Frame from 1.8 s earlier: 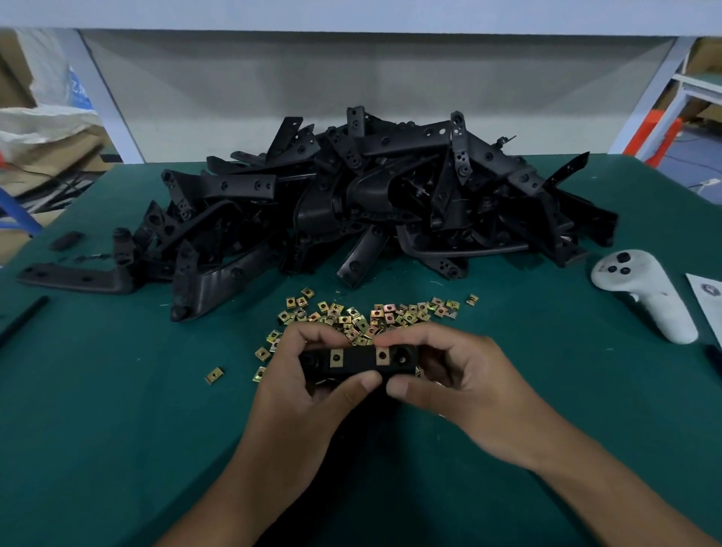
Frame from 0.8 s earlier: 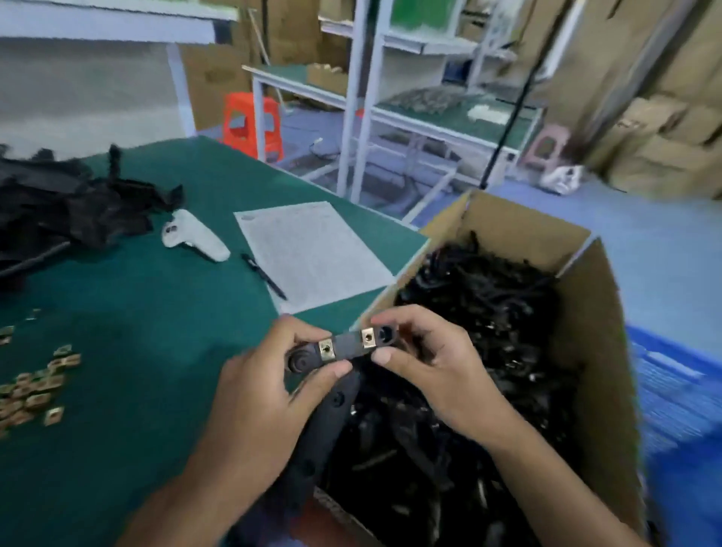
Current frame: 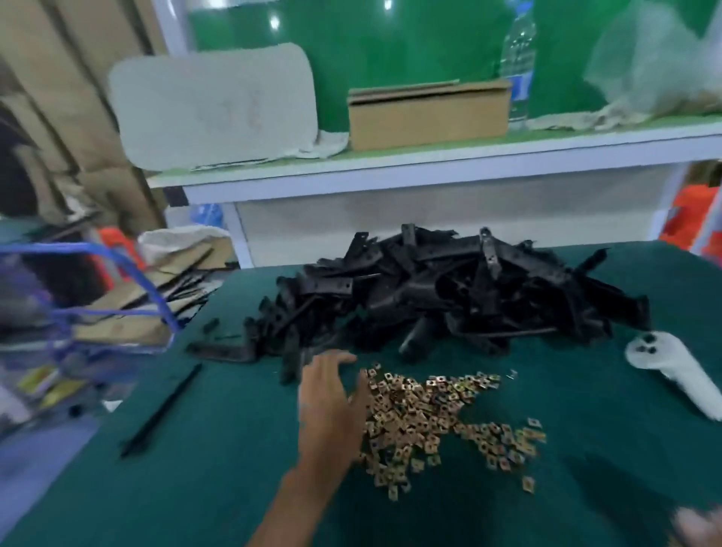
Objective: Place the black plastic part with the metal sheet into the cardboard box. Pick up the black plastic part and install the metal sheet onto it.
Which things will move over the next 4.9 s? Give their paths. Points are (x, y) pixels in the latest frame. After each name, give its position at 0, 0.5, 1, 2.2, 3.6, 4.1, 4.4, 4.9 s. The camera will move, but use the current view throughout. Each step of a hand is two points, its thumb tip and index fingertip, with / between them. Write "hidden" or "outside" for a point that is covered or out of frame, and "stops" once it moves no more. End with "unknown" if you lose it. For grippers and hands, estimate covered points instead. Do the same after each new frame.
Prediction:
black plastic bracket: (302, 347) (298, 347) (335, 383) (442, 480) (438, 476) (436, 468) (434, 445) (440, 448)
small brass metal clip: hidden hidden hidden (462, 418) (447, 424) (440, 423) (418, 404) (423, 409)
left hand: (362, 372)/(356, 359) (301, 352)/(295, 347) (316, 342)/(310, 358) (463, 466)/(437, 427) (460, 447)/(435, 414) (450, 436)/(428, 410) (429, 412)/(409, 397) (429, 429)/(414, 406)

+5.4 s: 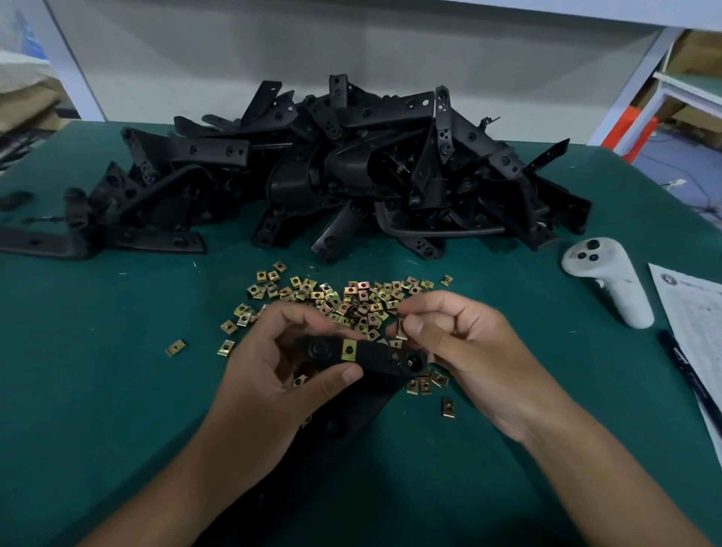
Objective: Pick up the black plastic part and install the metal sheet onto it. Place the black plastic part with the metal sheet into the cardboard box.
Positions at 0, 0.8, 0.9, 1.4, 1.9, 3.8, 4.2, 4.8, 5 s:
black plastic bracket: (358, 400) (351, 399) (349, 399) (342, 396) (348, 396) hidden hidden hidden hidden
black plastic bracket: (426, 232) (426, 232) (426, 232) (426, 232) (426, 232) (426, 232) (426, 225) (467, 157) (317, 272)
small brass metal clip: (349, 350) (343, 344) (341, 343) (334, 338) (335, 338) hidden hidden hidden hidden
small brass metal clip: (400, 327) (392, 338) (390, 338) (384, 333) (383, 345) hidden hidden hidden hidden
left hand: (367, 365)/(332, 330) (352, 359)/(323, 327) (352, 362)/(323, 329) (352, 355)/(316, 327) (345, 349)/(316, 326) (237, 289)/(244, 294) (224, 290)/(229, 286) (251, 282)/(246, 275) (279, 309)/(227, 228)
right hand: (407, 323)/(393, 310) (401, 328)/(389, 330) (400, 327)/(388, 330) (373, 366)/(387, 317) (377, 363)/(385, 329) (514, 263)/(499, 255) (467, 238)/(464, 206) (487, 207)/(473, 199) (367, 317)/(338, 321)

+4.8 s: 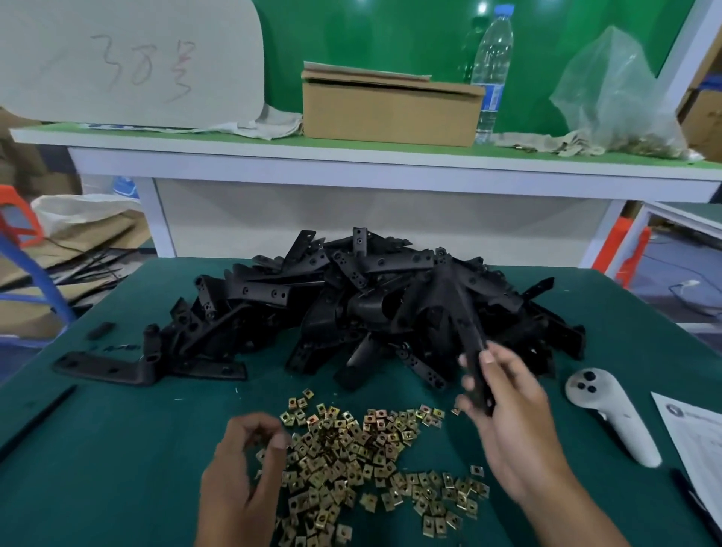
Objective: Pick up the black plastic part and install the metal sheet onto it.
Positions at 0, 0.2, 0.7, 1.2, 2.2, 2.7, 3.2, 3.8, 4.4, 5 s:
black plastic bracket: (460, 316) (344, 415) (291, 494) (321, 509) (350, 523) (374, 533) (370, 541) outside outside outside
small brass metal clip: hidden hidden hidden hidden (422, 412) (411, 422) (385, 447) (374, 482) stops
left hand: (292, 426)/(288, 419) (315, 455)/(278, 381) (292, 445)/(282, 427) (334, 462)/(310, 438) (363, 508)/(346, 457) (368, 509)/(359, 461) (366, 521)/(362, 465) (372, 525)/(355, 477) stops
right hand: (480, 356)/(469, 347) (384, 458)/(360, 459) (356, 528)/(345, 469) (377, 477)/(369, 472) (422, 420)/(413, 414) (411, 424)/(401, 423) (392, 462)/(387, 447) (379, 481)/(370, 469) (381, 477)/(371, 469) (384, 481)/(375, 477)

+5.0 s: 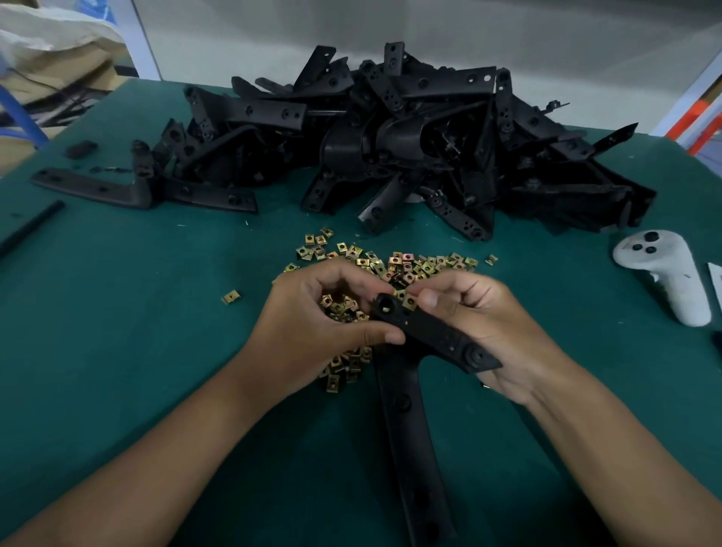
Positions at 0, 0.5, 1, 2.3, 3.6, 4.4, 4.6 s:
black plastic bracket: (399, 370) (396, 369) (404, 368) (388, 345) (385, 357) hidden hidden
small brass metal clip: (410, 301) (404, 301) (402, 316) (372, 286) (365, 287) outside outside
small brass metal clip: hidden hidden hidden (437, 277) (407, 302) hidden hidden
left hand: (407, 335)/(394, 293) (402, 332)/(393, 294) (404, 338)/(389, 298) (385, 298)/(397, 278) (394, 312)/(383, 278) outside unknown
right hand: (427, 297)/(414, 295) (423, 288)/(404, 284) (426, 285)/(397, 295) (439, 276)/(442, 278) (421, 295)/(411, 298) unknown

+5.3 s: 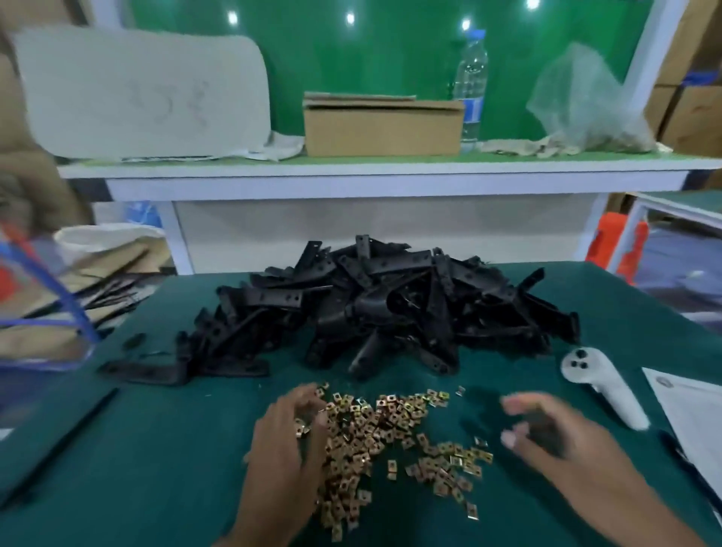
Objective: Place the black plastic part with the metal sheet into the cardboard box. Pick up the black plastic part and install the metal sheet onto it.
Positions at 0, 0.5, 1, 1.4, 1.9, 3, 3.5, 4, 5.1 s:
black plastic bracket: (508, 337) (529, 307) (357, 415) (329, 444) (346, 470) (398, 510) (397, 508) (393, 505) (373, 494)
small brass metal clip: hidden hidden hidden hidden hidden (395, 446) (391, 460) (386, 460) (351, 442)
left hand: (325, 417)/(326, 389) (311, 408)/(313, 390) (346, 437)/(351, 406) (336, 417)/(335, 406) (355, 442)/(348, 401) (389, 476)/(391, 428) (389, 474)/(390, 441) (383, 477)/(384, 451) (378, 460)/(369, 433)
right hand: (497, 439)/(498, 400) (535, 293)/(524, 297) (375, 397)/(353, 393) (407, 460)/(400, 432) (412, 429)/(411, 420) (401, 445)/(400, 444) (410, 424)/(391, 447) (408, 450)/(397, 430) (407, 420)/(395, 415)

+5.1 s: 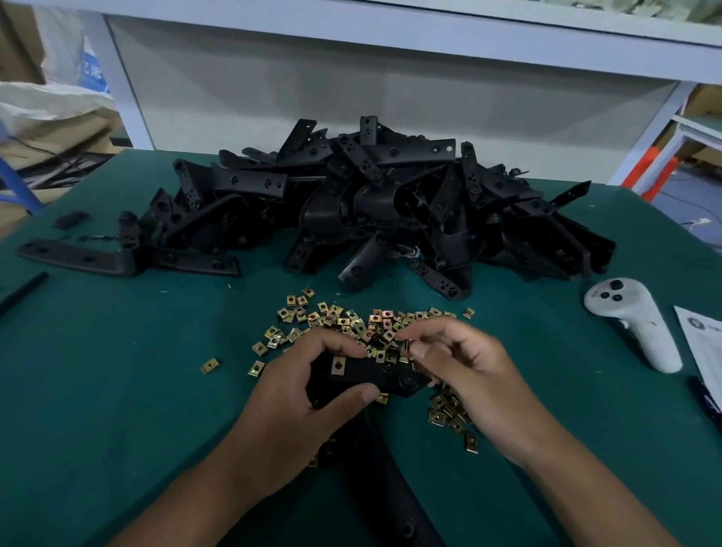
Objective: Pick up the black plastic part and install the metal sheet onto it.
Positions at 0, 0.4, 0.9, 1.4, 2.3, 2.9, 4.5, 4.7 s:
black plastic bracket: (361, 429) (362, 429) (360, 431) (364, 440) (362, 444) (363, 441) hidden hidden
small brass metal clip: (338, 365) (340, 368) (341, 370) (347, 378) (348, 381) (343, 378) hidden hidden
small brass metal clip: (405, 350) (409, 349) (404, 349) (395, 372) (397, 378) (392, 378) hidden hidden
left hand: (372, 391)/(362, 357) (375, 390)/(362, 354) (379, 386)/(365, 363) (382, 404)/(373, 370) (385, 408)/(376, 372) (382, 405)/(372, 373) outside (508, 458)/(492, 453)
right hand: (411, 344)/(398, 338) (414, 334)/(401, 348) (411, 348)/(397, 337) (402, 370)/(395, 364) (408, 373)/(396, 372) (412, 359)/(393, 371) unknown

